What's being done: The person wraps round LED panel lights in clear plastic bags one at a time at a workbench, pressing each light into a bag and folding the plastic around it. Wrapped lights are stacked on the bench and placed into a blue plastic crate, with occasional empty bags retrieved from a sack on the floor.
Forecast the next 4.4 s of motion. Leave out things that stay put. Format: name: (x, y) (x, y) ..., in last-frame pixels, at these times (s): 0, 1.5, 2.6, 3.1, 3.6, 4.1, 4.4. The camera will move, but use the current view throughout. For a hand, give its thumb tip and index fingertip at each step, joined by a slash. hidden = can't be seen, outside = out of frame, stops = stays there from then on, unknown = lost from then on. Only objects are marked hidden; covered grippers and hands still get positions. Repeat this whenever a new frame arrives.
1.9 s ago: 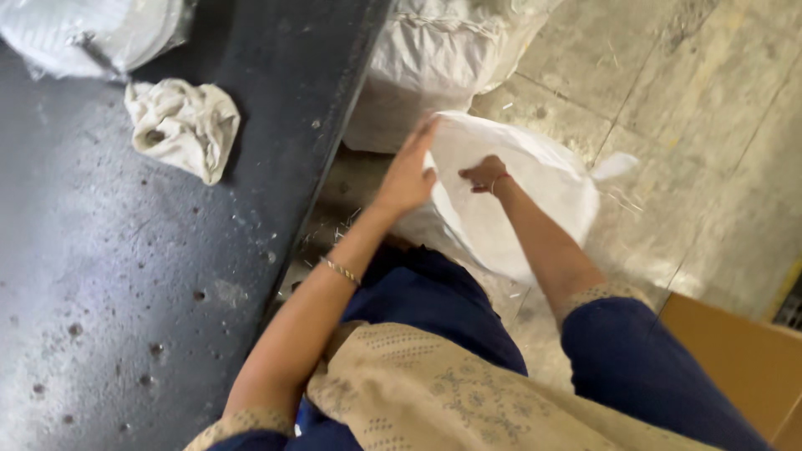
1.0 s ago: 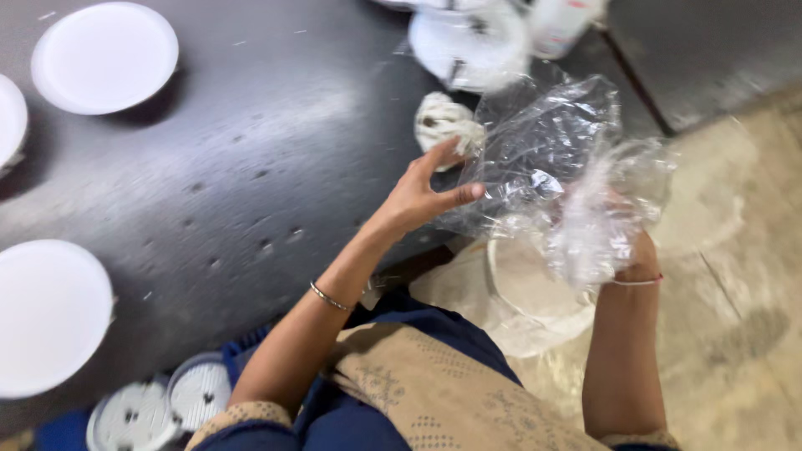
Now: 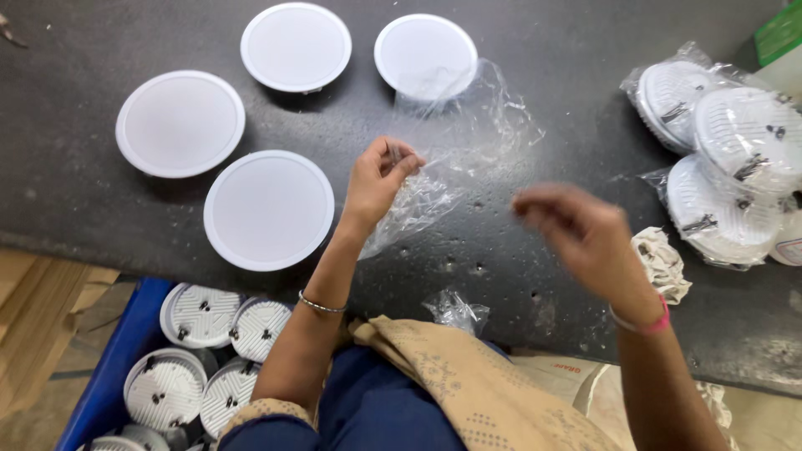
round white LED panel light: (426, 56) (426, 56) (426, 56) (462, 47) (530, 232) (442, 185) (447, 172)
clear plastic bag: (445, 157) (439, 211) (414, 206) (405, 172) (387, 160) (388, 139) (413, 128)
left hand: (416, 158)/(412, 155) (377, 156)/(374, 166) (422, 178)/(399, 138) (424, 149)/(394, 111) (468, 181)/(460, 158) (484, 191)/(472, 164) (473, 190)/(469, 160)
right hand: (530, 219)/(517, 196) (435, 223)/(458, 159) (465, 114)/(452, 78) (516, 38)/(514, 43) (590, 228)/(579, 225) (501, 203)/(488, 197) (503, 199)/(493, 191)

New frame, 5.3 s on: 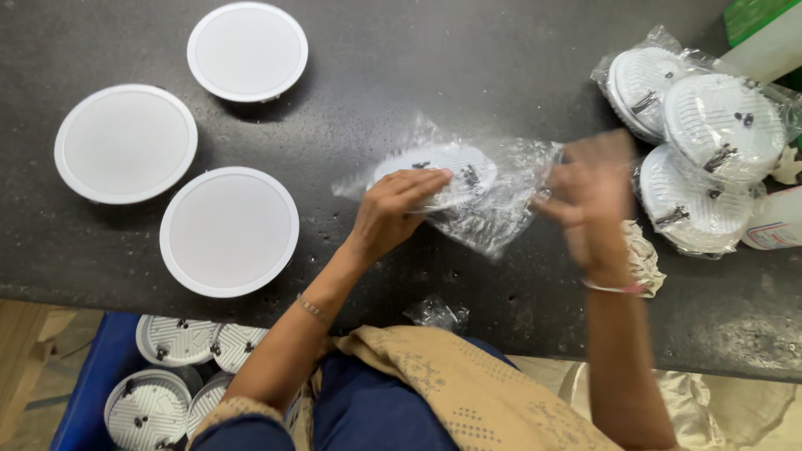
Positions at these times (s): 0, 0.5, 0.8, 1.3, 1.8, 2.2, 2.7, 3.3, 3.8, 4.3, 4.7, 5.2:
round white LED panel light: (435, 175) (459, 263) (458, 273) (464, 283) (476, 282) (470, 285) (452, 289) (450, 283) (581, 155) (583, 163) stops
clear plastic bag: (466, 185) (480, 243) (467, 257) (479, 271) (486, 274) (476, 279) (453, 282) (454, 275) (577, 155) (579, 166) stops
clear plastic bag: (436, 313) (436, 313) (436, 313) (436, 313) (436, 313) (436, 313) (436, 313) (436, 313) (444, 321) (438, 334) (456, 306) (438, 294)
left hand: (431, 202)/(446, 175) (436, 227)/(433, 218) (448, 223)/(438, 212) (448, 243)/(461, 231) (481, 260)/(476, 222) (483, 250)/(484, 245) (448, 242)/(444, 237) (444, 213)/(444, 200) (420, 317)/(423, 281) (433, 298)/(431, 292) (404, 280)/(386, 252) (393, 240)/(408, 234)
right hand: (578, 170)/(603, 140) (497, 217)/(476, 208) (473, 235)/(460, 217) (471, 224)/(456, 240) (465, 228)/(443, 224) (472, 228)/(452, 233) (469, 238)/(449, 235) (468, 260)/(457, 230) (600, 205)/(599, 199) (454, 340)/(448, 322) (524, 235)/(526, 233) (534, 176)/(537, 181)

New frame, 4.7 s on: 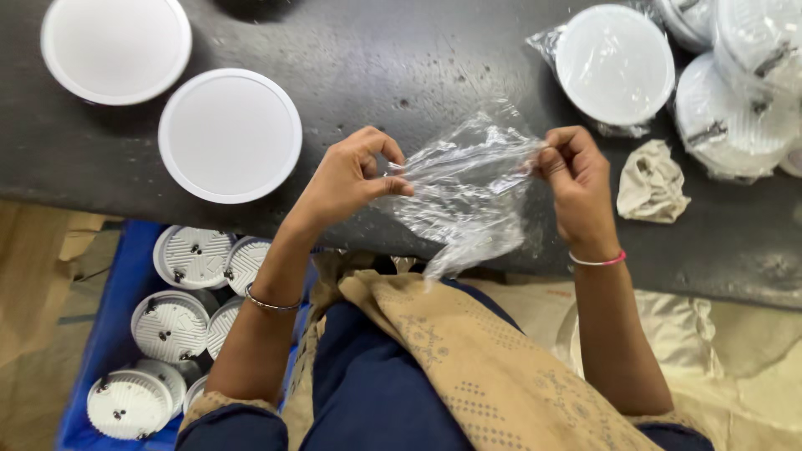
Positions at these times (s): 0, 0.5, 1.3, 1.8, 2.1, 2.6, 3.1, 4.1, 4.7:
round white LED panel light: (229, 135) (229, 135) (229, 135) (229, 135) (229, 135) (229, 135) (229, 135) (344, 32) (498, 155)
clear plastic bag: (466, 188) (464, 149) (478, 64) (458, 105) (411, 101) (385, 59) (407, 59) (438, 117) (382, 64)
left hand: (413, 191)/(395, 164) (402, 150)/(418, 144) (489, 195)/(548, 166) (369, 59)/(367, 66) (324, 39)/(319, 43) (404, 34)/outside (416, 67)/(382, 26) (409, 77)/(396, 35) (452, 111)/(451, 81)
right hand: (543, 148)/(545, 146) (560, 73)/(563, 77) (454, 50)/outside (439, 85)/(462, 5) (436, 147)/(453, 84) (473, 135)/(483, 96) (319, 155)/(287, 126) outside/(424, 2) (569, 159)/(553, 156)

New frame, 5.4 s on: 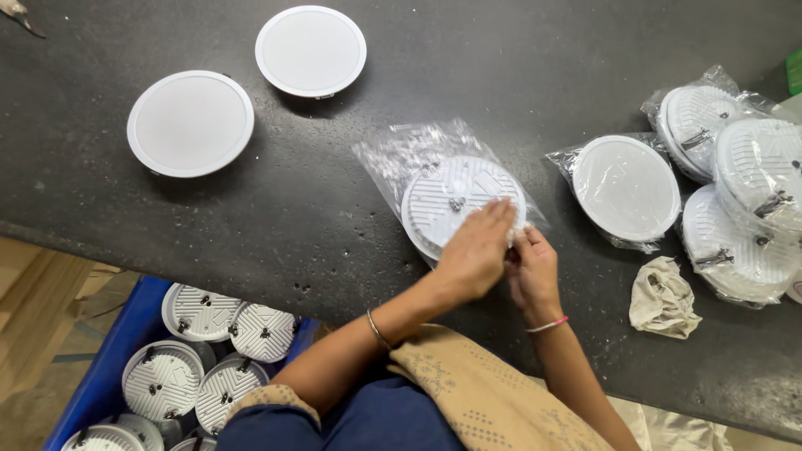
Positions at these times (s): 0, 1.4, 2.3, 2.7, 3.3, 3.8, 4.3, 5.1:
round white LED panel light: (462, 208) (459, 293) (440, 288) (469, 300) (462, 297) (570, 192) (633, 190) (625, 195)
clear plastic bag: (441, 182) (483, 269) (466, 275) (473, 285) (460, 290) (566, 196) (621, 184) (619, 193)
left hand: (503, 237)/(511, 202) (452, 251)/(450, 248) (551, 326)/(505, 255) (473, 254)/(470, 228) (435, 255)/(465, 243) (401, 219)/(400, 184) (466, 294)/(482, 261) (534, 429)/(554, 425)
right hand: (516, 223)/(508, 227) (500, 261)/(479, 243) (481, 249)/(470, 260) (476, 238)/(471, 260) (473, 256)/(461, 249) (612, 264)/(634, 223) (631, 264)/(656, 234) outside

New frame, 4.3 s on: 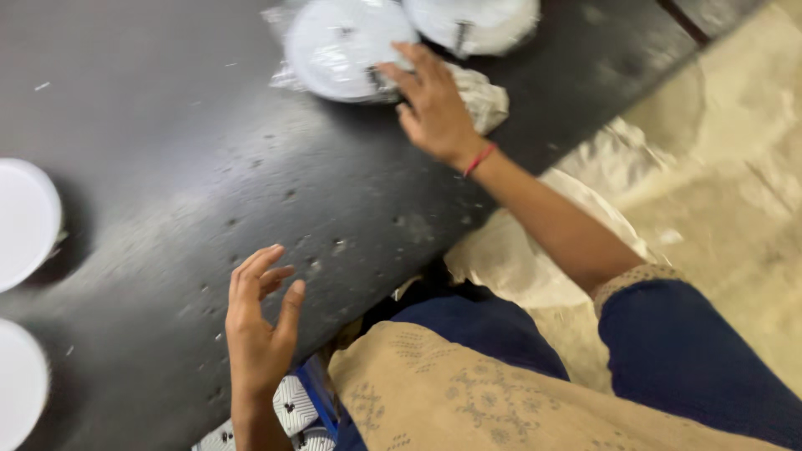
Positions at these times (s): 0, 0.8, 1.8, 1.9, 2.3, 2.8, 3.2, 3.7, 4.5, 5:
clear plastic bag: hidden hidden (583, 275) (616, 246) (568, 131) (335, 214) (245, 254) (240, 225) (254, 230) (263, 246)
left hand: (295, 282)/(277, 248) (515, 261)/(524, 243) (579, 243)/(566, 184) (572, 224)/(554, 172) (537, 149)/(528, 121) (270, 186)/(280, 182) (174, 222)/(188, 223) (115, 190)/(75, 202) (345, 235)/(339, 211) (201, 281)/(185, 289)
right hand: (407, 106)/(386, 71) (525, 327)/(523, 333) (571, 261)/(575, 263) (626, 230)/(623, 228) (629, 158)/(628, 147) (362, 165)/(344, 161) (285, 178)/(267, 145) (269, 156)/(271, 156) (254, 234)/(221, 187) (271, 262)/(208, 213)

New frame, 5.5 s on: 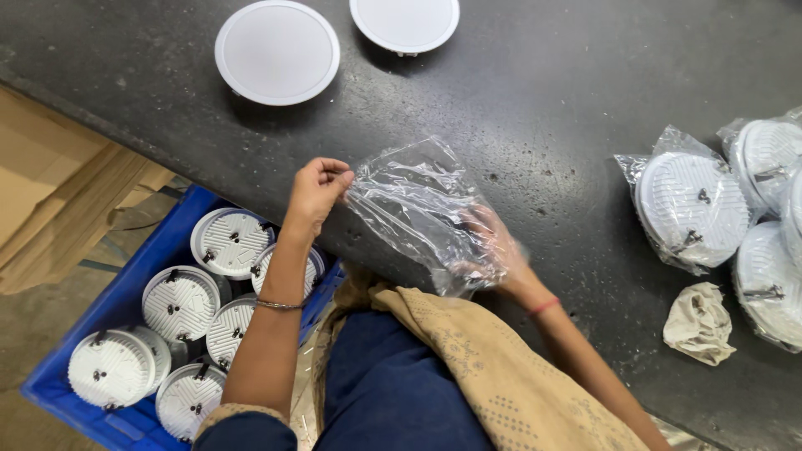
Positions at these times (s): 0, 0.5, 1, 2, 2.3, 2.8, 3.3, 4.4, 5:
round white LED panel light: (403, 16) (403, 16) (403, 16) (521, 28) (587, 202) (496, 197) (486, 189) (495, 163) (507, 255)
clear plastic bag: (426, 213) (407, 185) (416, 198) (418, 163) (422, 158) (409, 148) (406, 135) (490, 183) (524, 242)
left hand: (351, 174)/(345, 167) (319, 161)/(318, 135) (424, 163)/(400, 120) (426, 135)/(401, 94) (433, 128)/(406, 88) (433, 126)/(410, 93) (511, 189)/(503, 139) (443, 177)/(490, 162) (500, 210)/(501, 207)
right hand: (451, 270)/(465, 211) (438, 236)/(459, 180) (486, 247)/(483, 221) (634, 19)/(622, 26) (678, 187)/(663, 180) (554, 216)/(543, 207) (545, 210)/(534, 199) (528, 205)/(528, 189) (559, 230)/(543, 214)

